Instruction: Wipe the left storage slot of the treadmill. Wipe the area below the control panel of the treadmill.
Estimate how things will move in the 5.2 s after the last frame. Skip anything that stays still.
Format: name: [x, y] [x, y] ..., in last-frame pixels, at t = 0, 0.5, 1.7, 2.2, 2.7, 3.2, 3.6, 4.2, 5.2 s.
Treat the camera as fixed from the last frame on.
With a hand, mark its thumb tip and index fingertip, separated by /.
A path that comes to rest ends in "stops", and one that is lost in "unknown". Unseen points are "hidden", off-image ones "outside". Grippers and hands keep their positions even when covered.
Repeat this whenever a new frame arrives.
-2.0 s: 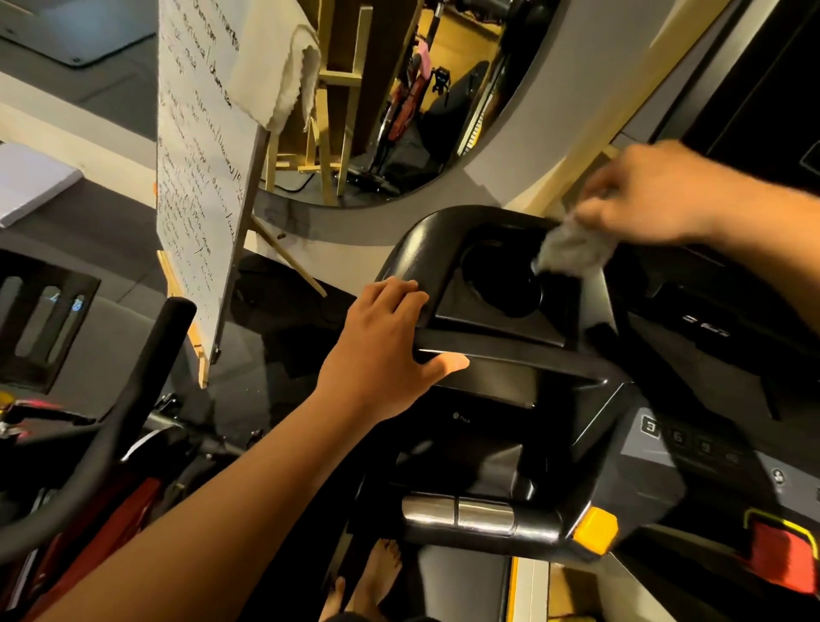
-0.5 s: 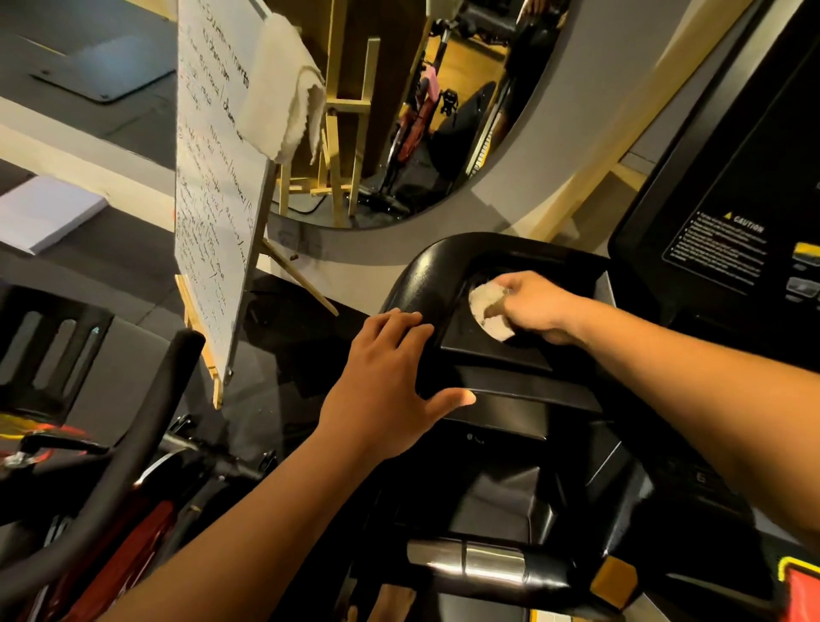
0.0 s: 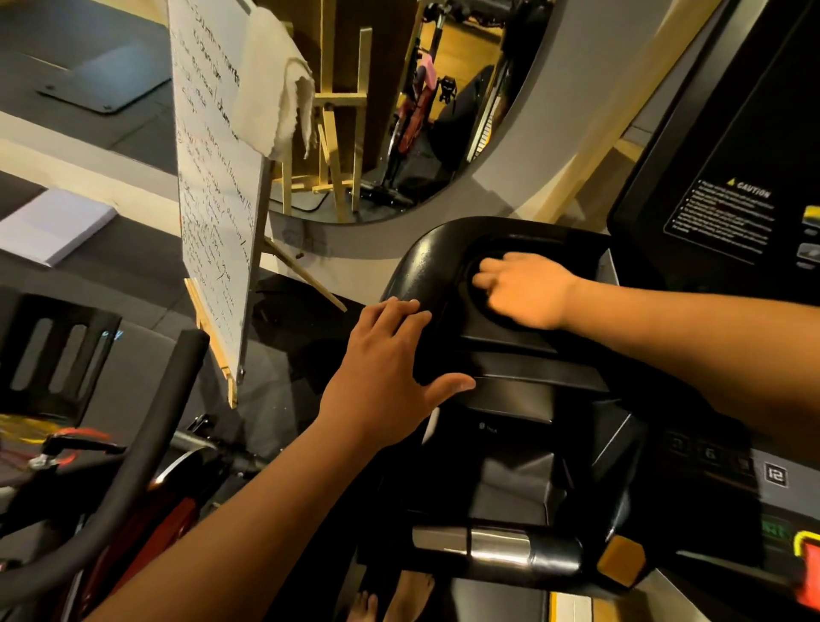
small white cleaning cloth: [481, 281] [470, 265] [555, 358] [584, 391] [754, 462] outside outside [725, 385] [685, 367]
left hand: [472, 374]/[430, 302] [469, 378]/[424, 293] [472, 389]/[436, 304] [578, 405]/[583, 370] [754, 505]/[769, 477] outside outside [695, 373]/[700, 338] [668, 370]/[687, 365]
right hand: [494, 297]/[492, 295] [485, 266]/[458, 259] [562, 361]/[553, 363] [674, 372]/[655, 358] outside outside outside/[788, 375] [764, 400]/[738, 368] [710, 381]/[685, 379]

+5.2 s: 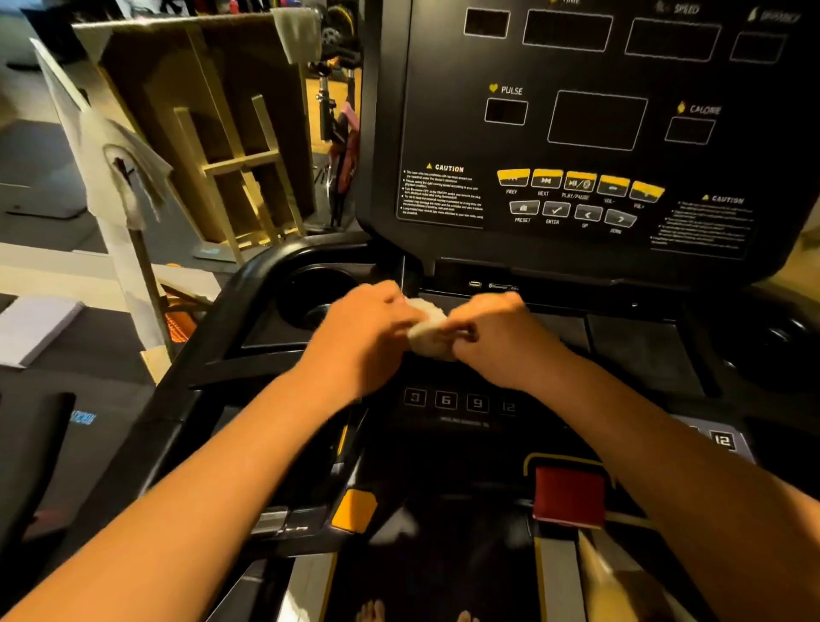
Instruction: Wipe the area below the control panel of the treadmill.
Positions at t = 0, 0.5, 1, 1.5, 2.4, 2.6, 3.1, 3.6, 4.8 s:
small white cleaning cloth: [429, 330] [423, 324] [450, 340] [657, 367] [651, 348] [660, 375] [450, 348] [542, 360] [668, 326]
left hand: [406, 335]/[428, 328] [413, 316]/[429, 303] [429, 340]/[449, 336] [616, 363]/[622, 360] [610, 340]/[623, 337] [609, 364]/[637, 371] [438, 332]/[452, 334] [496, 361]/[515, 356] [665, 353]/[664, 360]
right hand: [453, 337]/[442, 341] [443, 324]/[431, 317] [472, 339]/[457, 340] [690, 371]/[663, 370] [689, 358]/[648, 346] [709, 384]/[675, 386] [470, 351]/[468, 365] [561, 359]/[557, 358] [679, 323]/[667, 315]

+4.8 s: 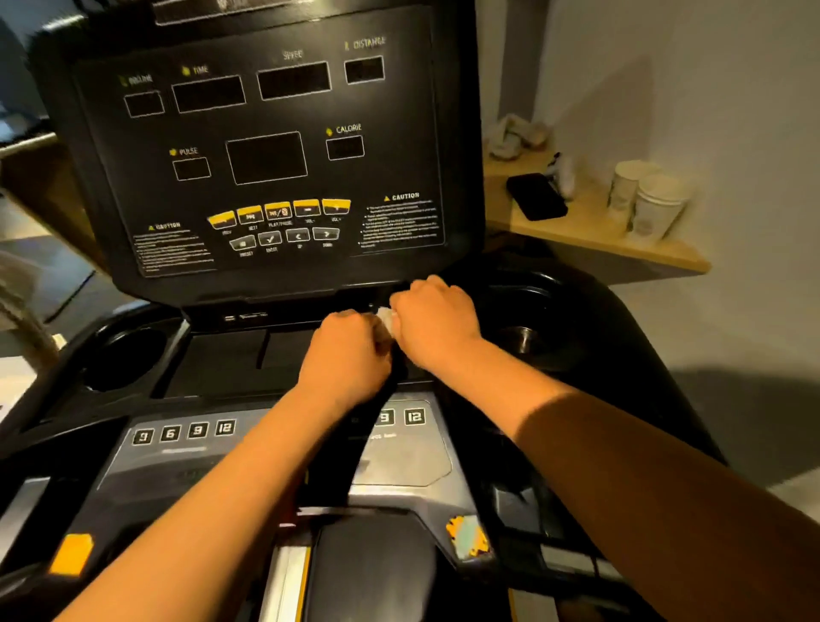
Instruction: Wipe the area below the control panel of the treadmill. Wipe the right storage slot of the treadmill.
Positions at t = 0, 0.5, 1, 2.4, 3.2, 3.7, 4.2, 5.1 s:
small white cleaning cloth: [386, 321] [421, 329] [525, 303] [550, 267] [491, 327] [529, 346] [540, 334] [590, 278]
left hand: [382, 346]/[376, 354] [402, 310]/[413, 318] [471, 321]/[473, 313] [466, 336]/[456, 330] [470, 337]/[458, 341] [467, 329]/[476, 319] [463, 333]/[472, 318] [486, 328]/[488, 300]
right hand: [398, 315]/[400, 309] [431, 296]/[430, 321] [532, 295]/[535, 278] [542, 289]/[556, 258] [499, 330]/[497, 318] [532, 352]/[529, 360] [545, 334]/[537, 334] [608, 300]/[604, 275]

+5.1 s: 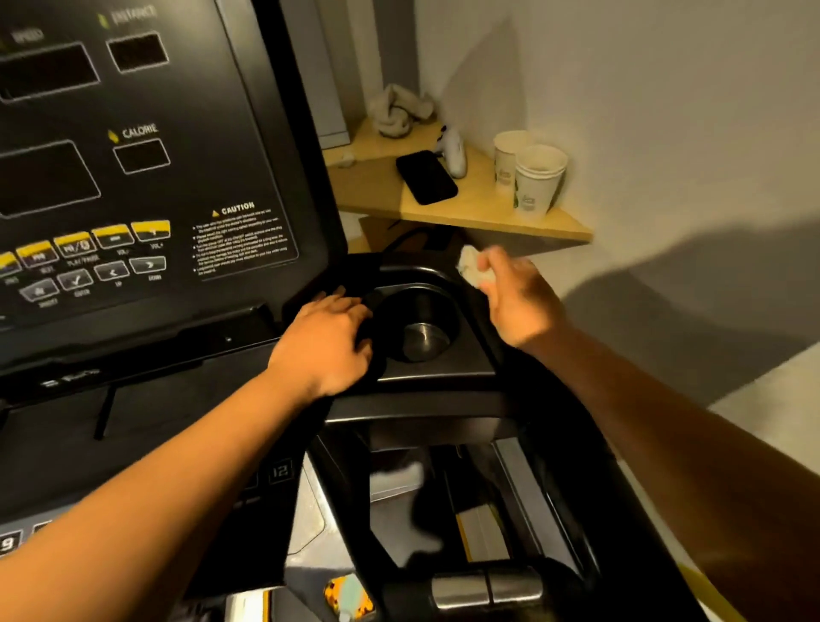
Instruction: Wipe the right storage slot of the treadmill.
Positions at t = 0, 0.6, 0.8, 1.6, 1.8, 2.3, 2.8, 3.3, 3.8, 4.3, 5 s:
small white cleaning cloth: [474, 267] [480, 296] [459, 273] [414, 269] [510, 305] [435, 237] [569, 343] [549, 336] [500, 310] [493, 299] [435, 398]
left hand: [371, 339]/[373, 307] [367, 345]/[371, 311] [365, 346]/[370, 314] [359, 346]/[364, 315] [372, 345]/[368, 313] [377, 346]/[367, 316] [378, 349]/[366, 320] [376, 347]/[366, 320] [377, 343]/[368, 316] [379, 348]/[364, 320] [384, 341]/[367, 322]
right hand: [494, 288]/[487, 262] [497, 300]/[481, 279] [478, 274]/[461, 265] [406, 274]/[415, 258] [504, 327]/[505, 297] [434, 240]/[434, 247] [561, 339]/[549, 368] [549, 339]/[531, 362] [505, 299]/[515, 275] [451, 318]/[477, 272] [452, 417]/[437, 385]

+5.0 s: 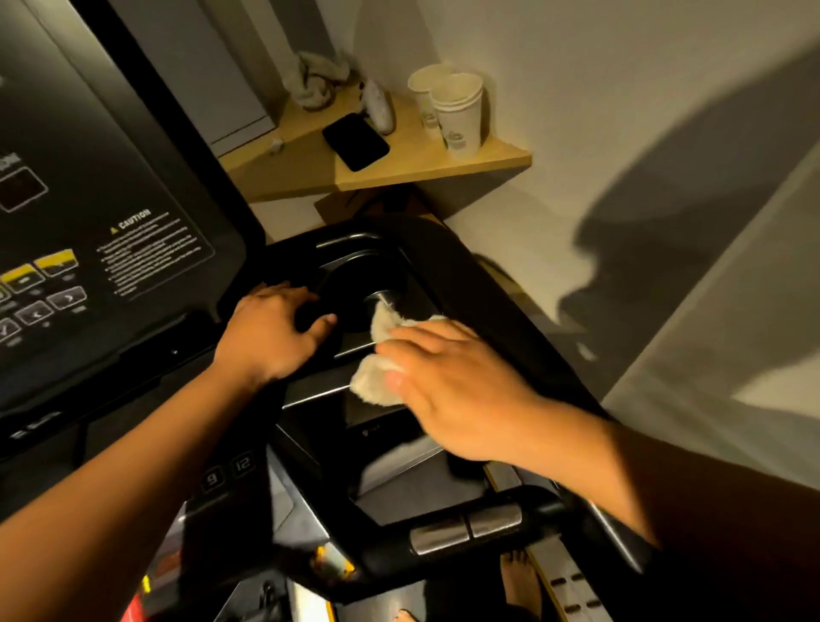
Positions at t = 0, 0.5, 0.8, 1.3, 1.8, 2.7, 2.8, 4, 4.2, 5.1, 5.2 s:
small white cleaning cloth: [382, 359] [432, 366] [352, 388] [371, 383] [397, 364] [407, 376] [357, 397] [567, 398] [547, 397] [501, 281] [521, 311]
left hand: [331, 317]/[317, 302] [311, 293]/[308, 317] [288, 273]/[304, 306] [284, 270]/[301, 304] [290, 270]/[301, 311] [308, 283]/[317, 318] [308, 283]/[317, 316] [487, 358]/[472, 288] [494, 358]/[475, 287] [493, 356]/[461, 286] [490, 353]/[459, 285]
right hand: [399, 374]/[385, 347] [432, 397]/[402, 351] [299, 412]/[346, 394] [292, 416]/[368, 388] [370, 402]/[409, 373] [392, 395]/[372, 346] [359, 411]/[336, 362] [559, 386]/[560, 352] [527, 369]/[553, 329] [497, 269]/[480, 285] [517, 306]/[503, 313]

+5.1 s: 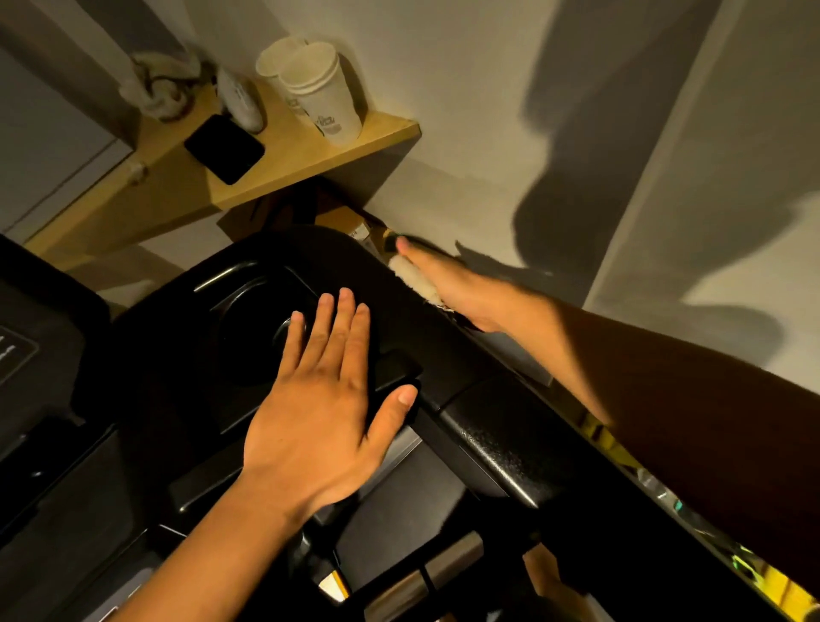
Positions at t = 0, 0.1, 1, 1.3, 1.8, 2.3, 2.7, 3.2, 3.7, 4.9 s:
small white cleaning cloth: [415, 277] [448, 301] [473, 393] [396, 354] [404, 412] [366, 600] outside [382, 595] [418, 577] [319, 528]
left hand: [410, 381]/[361, 304] [407, 378]/[359, 303] [364, 365]/[350, 295] [332, 420]/[333, 366] outside/[395, 582] outside outside outside outside outside
right hand: [404, 268]/[398, 284] [441, 298]/[433, 306] [431, 373]/[452, 374] [393, 402]/[404, 324] [457, 468]/[422, 433] outside/[365, 574] outside outside/[337, 584] outside/[404, 557] [278, 499]/[304, 489]

